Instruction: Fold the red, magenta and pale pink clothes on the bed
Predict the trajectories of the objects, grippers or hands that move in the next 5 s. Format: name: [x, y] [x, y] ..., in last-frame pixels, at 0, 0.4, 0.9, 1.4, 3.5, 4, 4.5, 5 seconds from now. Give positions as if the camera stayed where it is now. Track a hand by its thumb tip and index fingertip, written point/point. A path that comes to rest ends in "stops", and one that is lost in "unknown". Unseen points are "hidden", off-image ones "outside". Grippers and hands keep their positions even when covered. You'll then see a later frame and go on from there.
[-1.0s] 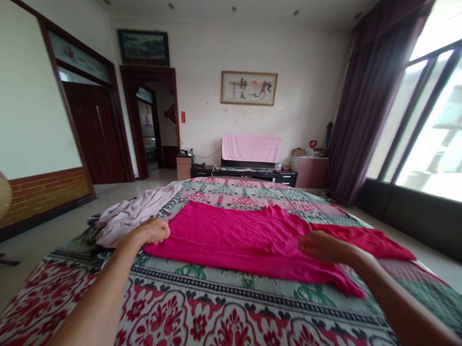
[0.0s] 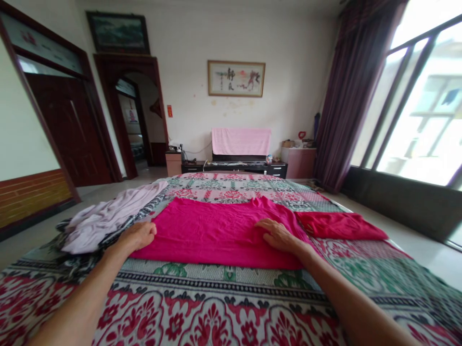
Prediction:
left hand: [151, 235]/[153, 236] [150, 235]/[151, 239] [151, 234]/[150, 238] [150, 233]/[150, 238] [174, 206]/[172, 202] [179, 203]/[173, 197] [176, 201]/[175, 198] [161, 215]/[165, 213]
right hand: [266, 235]/[254, 227] [263, 234]/[257, 237] [263, 234]/[257, 235] [265, 233]/[260, 233] [272, 203]/[273, 200] [269, 203]/[272, 203] [270, 200]/[268, 200] [282, 213]/[277, 214]

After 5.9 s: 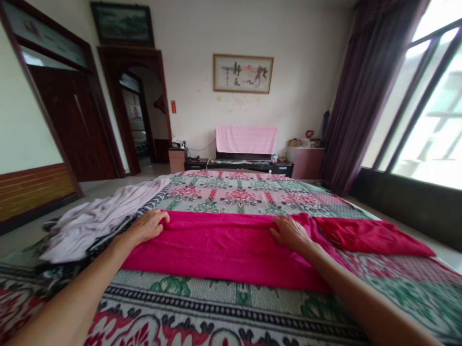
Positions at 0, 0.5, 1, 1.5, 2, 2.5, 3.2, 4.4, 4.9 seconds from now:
magenta garment: [230, 247] [230, 248] [231, 247] [232, 247] [232, 252] [230, 241] [229, 242] [251, 244] [239, 247]
left hand: [157, 226]/[167, 222] [146, 224]/[157, 217] [152, 230]/[160, 227] [148, 223]/[157, 221] [149, 222]/[153, 219] [152, 212]/[154, 211] [164, 195]/[167, 199] [162, 215]/[171, 211] [188, 224]/[192, 224]
right hand: [272, 228]/[274, 228] [273, 227]/[273, 228] [277, 227]/[273, 228] [274, 224]/[267, 221] [222, 228]/[215, 231] [170, 214]/[168, 217] [170, 214]/[167, 213] [188, 225]/[180, 224] [261, 228]/[257, 226]

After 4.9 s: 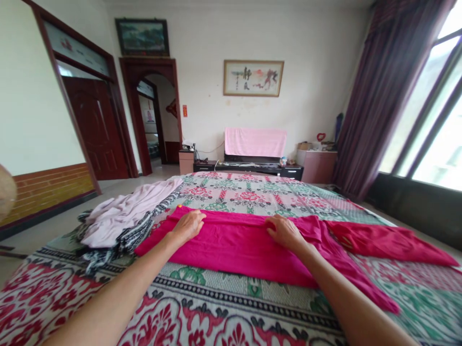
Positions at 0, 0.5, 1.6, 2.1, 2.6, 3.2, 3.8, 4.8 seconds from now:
magenta garment: [249, 246] [247, 246] [257, 253] [244, 242] [240, 239] [237, 239] stops
left hand: [201, 222]/[205, 222] [200, 219]/[200, 224] [251, 229]/[254, 231] [279, 232]/[283, 234] [272, 225]/[278, 226] [291, 236]/[294, 235] [282, 238]/[281, 239] [282, 238]/[281, 240]

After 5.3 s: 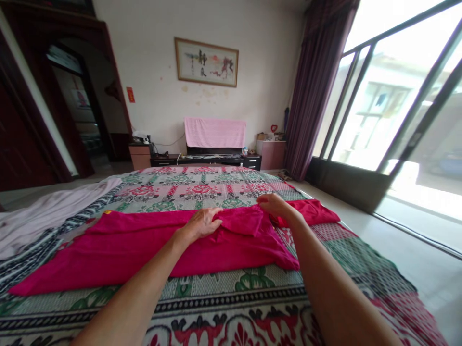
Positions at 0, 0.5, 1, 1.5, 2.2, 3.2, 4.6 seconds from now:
magenta garment: [172, 236] [193, 249] [174, 236] [173, 235] [174, 237] [180, 237] [191, 239]
left hand: [220, 221]/[224, 212] [211, 224]/[218, 223] [212, 219]/[213, 224] [218, 213]/[220, 213] [224, 224]/[222, 218] [232, 208]/[235, 211] [244, 218]/[243, 216]

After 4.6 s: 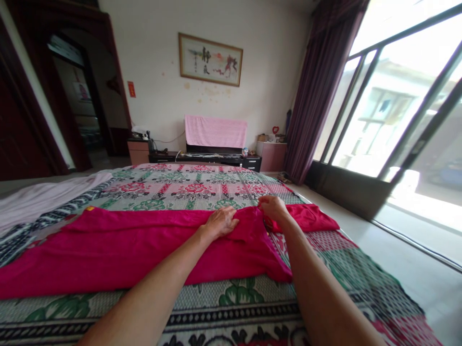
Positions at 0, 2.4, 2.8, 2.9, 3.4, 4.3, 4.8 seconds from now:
magenta garment: [179, 240] [162, 246] [160, 247] [163, 245] [158, 245] [187, 239] [151, 236]
left hand: [237, 220]/[236, 219] [215, 270]/[215, 273] [212, 266]/[212, 270] [209, 259]/[212, 260] [197, 251]/[202, 248] [31, 260]/[22, 262] [30, 261]/[25, 261]
right hand: [264, 206]/[257, 202] [278, 263]/[268, 250] [277, 247]/[270, 245] [273, 246]/[265, 242] [265, 242]/[263, 235] [127, 218]/[124, 219] unknown

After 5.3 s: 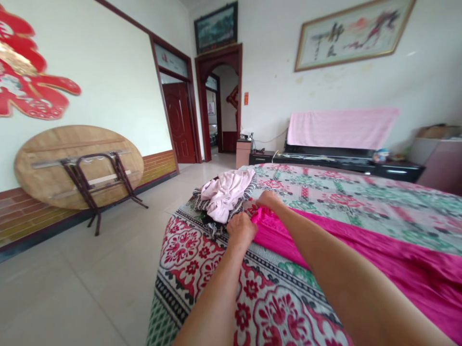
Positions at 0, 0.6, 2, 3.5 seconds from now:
magenta garment: [361, 252] [442, 284] [441, 286] [359, 265]
left hand: [250, 226]/[247, 223] [297, 243]/[299, 234] [292, 249]/[284, 250] [288, 240]/[288, 235]
right hand: [257, 205]/[258, 202] [301, 205]/[303, 206] [300, 219]/[286, 216] [372, 252]/[362, 251]

